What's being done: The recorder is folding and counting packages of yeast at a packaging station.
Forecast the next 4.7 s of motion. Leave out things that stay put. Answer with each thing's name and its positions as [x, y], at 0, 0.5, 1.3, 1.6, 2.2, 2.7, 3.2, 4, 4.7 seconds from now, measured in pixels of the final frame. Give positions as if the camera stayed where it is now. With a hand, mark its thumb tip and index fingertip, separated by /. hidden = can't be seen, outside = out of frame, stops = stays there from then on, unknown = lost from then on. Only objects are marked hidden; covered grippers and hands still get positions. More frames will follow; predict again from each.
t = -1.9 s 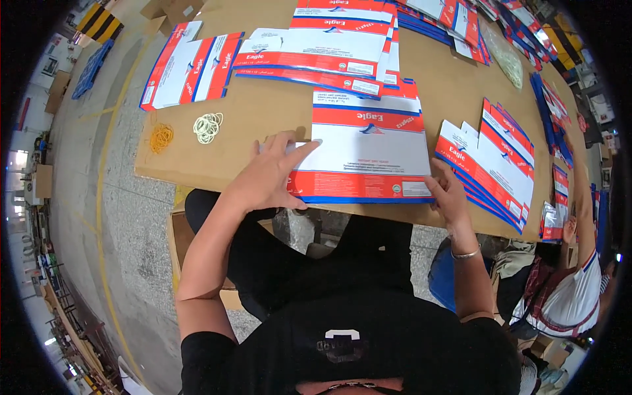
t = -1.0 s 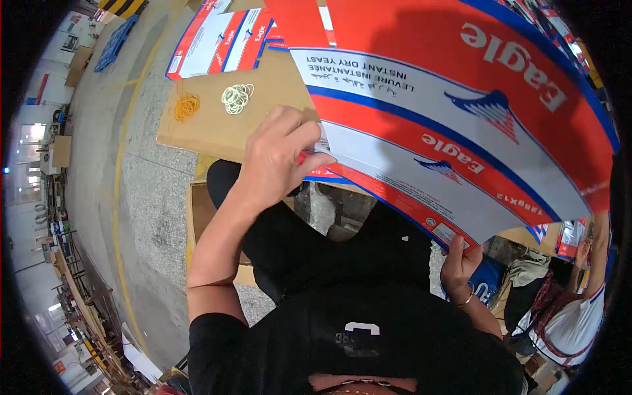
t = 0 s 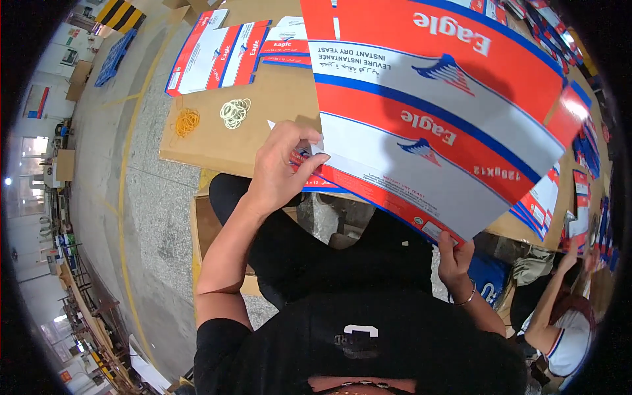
flat Eagle yeast carton: [427, 118] [463, 16] [358, 31] hidden hidden hidden hidden hidden hidden
small stack of flat Eagle yeast cartons: [288, 41] [288, 41] [288, 41] [357, 36] [390, 14] [377, 56] outside [469, 12] [469, 12]
left hand: [325, 158]/[315, 139] [317, 155]/[309, 122] [342, 130]/[330, 79] [352, 86]/[328, 59] [296, 51]/[304, 47] [309, 54]/[324, 54] [338, 129]/[331, 102] [332, 142]/[329, 118] [328, 198]/[346, 143]
right hand: [442, 234]/[442, 221] [523, 100]/[517, 94] [442, 69]/[448, 67] [409, 28]/[415, 39] [429, 72]/[444, 64] [392, 113]/[391, 104] [475, 26]/[480, 23] [443, 23]/[441, 27] [473, 186]/[484, 138]

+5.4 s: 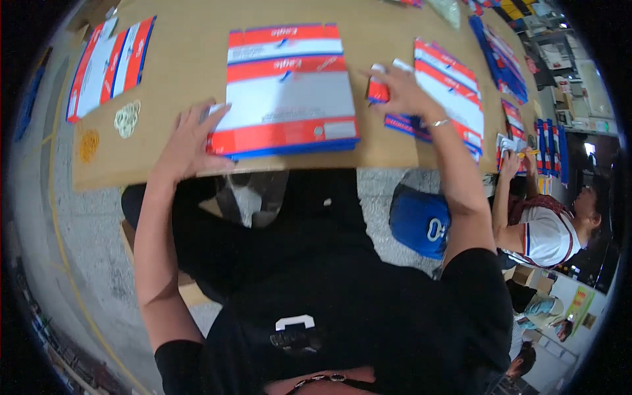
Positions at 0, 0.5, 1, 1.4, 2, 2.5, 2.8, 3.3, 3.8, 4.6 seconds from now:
flat Eagle yeast carton: [288, 91] [288, 91] [288, 91] [288, 91] [276, 92] [298, 62] [296, 56] [303, 49] [300, 50] [445, 102]
left hand: [225, 166]/[226, 106] [229, 165]/[226, 110] [235, 155]/[227, 105] [234, 152]/[227, 104] [231, 152]/[221, 93] [215, 134]/[200, 114] [205, 134]/[189, 117] [205, 139]/[189, 128] [207, 145]/[194, 137] [229, 157]/[217, 105]
right hand: [375, 109]/[363, 70] [334, 204]/[323, 197] [366, 201]/[361, 196] [361, 211]/[346, 206] [352, 170]/[350, 165] [362, 93]/[358, 83] [381, 121]/[370, 109] [401, 99]/[388, 85] [404, 88]/[392, 69] [484, 110]/[484, 112]

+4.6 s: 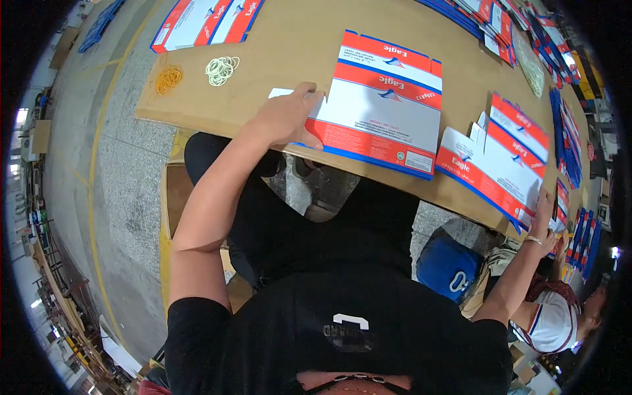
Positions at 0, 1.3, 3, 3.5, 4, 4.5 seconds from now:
flat Eagle yeast carton: [509, 163] [522, 188] hidden hidden hidden hidden
flat Eagle yeast carton: [385, 107] [477, 98] [515, 165] hidden hidden hidden
flat Eagle yeast carton: hidden [367, 139] [412, 72] [508, 152] [509, 165] [509, 165]
flat Eagle yeast carton: hidden hidden hidden [378, 102] [379, 72] [407, 79]
left hand: [315, 146]/[319, 93] [325, 109]/[326, 65] [306, 121]/[303, 105] [310, 153]/[317, 95] [293, 142]/[310, 73] [292, 136]/[279, 92]
right hand: [540, 183]/[540, 184] [502, 145]/[506, 138] [456, 133]/[454, 120] [534, 178]/[535, 173] [460, 131]/[483, 111] [462, 111]/[459, 96]

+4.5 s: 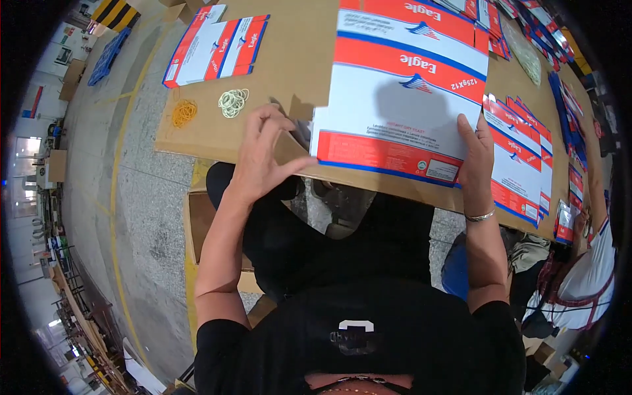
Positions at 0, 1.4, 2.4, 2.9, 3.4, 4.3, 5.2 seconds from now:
flat Eagle yeast carton: [407, 94] [397, 118] [476, 41] outside hidden hidden hidden
thick stack of flat Eagle yeast cartons: [519, 164] [519, 164] [519, 164] [519, 164] [519, 164] [504, 144] [374, 53]
left hand: [306, 159]/[290, 119] [315, 166]/[311, 118] [301, 117]/[295, 88] [335, 133]/[336, 115] [352, 135]/[347, 101] [447, 162]/[461, 133] [304, 83]/[287, 68]
right hand: [462, 116]/[459, 102] [444, 130]/[438, 117] [495, 91]/[497, 83] outside [547, 152]/[560, 156] [531, 172]/[524, 175] [432, 166]/[436, 155]

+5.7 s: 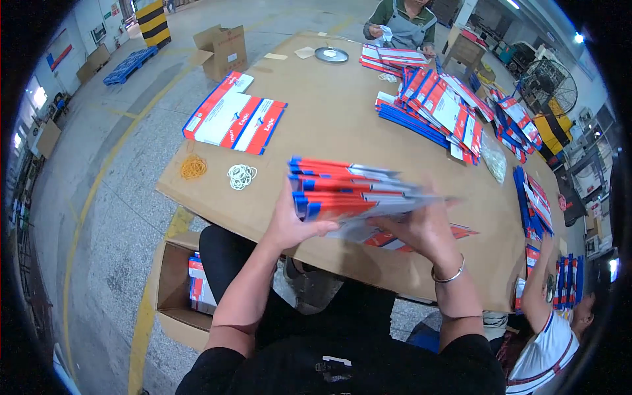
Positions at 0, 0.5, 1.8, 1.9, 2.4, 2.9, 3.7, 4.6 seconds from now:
thick stack of flat Eagle yeast cartons: [365, 197] [365, 179] [382, 191] [386, 193] [386, 192] [396, 199] stops
left hand: [335, 223]/[313, 169] [343, 217]/[328, 186] [366, 216]/[343, 164] [365, 216]/[346, 167] [360, 207]/[342, 190] [353, 211]/[344, 193] stops
right hand: [377, 221]/[389, 179] [369, 209]/[381, 184] [373, 211]/[382, 168] [374, 208]/[382, 166] [394, 204]/[401, 172] [390, 225]/[411, 213] [369, 240]/[395, 188] [372, 232]/[397, 203]

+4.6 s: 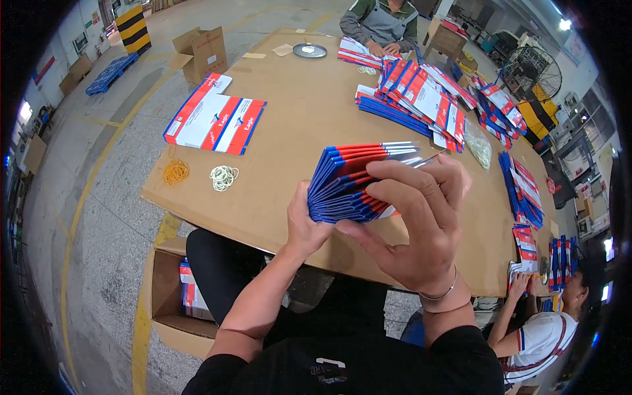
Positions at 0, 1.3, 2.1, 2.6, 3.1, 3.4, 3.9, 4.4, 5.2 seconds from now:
thick stack of flat Eagle yeast cartons: [357, 183] [353, 183] [338, 204] [256, 248] [220, 287] [250, 267] [175, 339] [185, 336] [275, 219]
flat Eagle yeast carton: hidden [320, 145] [433, 155] [505, 232] [460, 252] stops
left hand: [340, 205]/[324, 189] [353, 207]/[313, 165] [311, 188]/[292, 166] [120, 243]/[124, 227] [97, 284]/[101, 269] [110, 292]/[117, 273] [116, 380]/[107, 361] [122, 365]/[112, 344] [252, 232]/[214, 148]
right hand: [353, 224]/[375, 193] [359, 206]/[341, 153] [493, 116]/[491, 109] [554, 170]/[551, 148] [426, 244]/[426, 244] [408, 232]/[404, 226] [237, 178]/[240, 170] [235, 176]/[238, 174] [283, 143]/[285, 129]

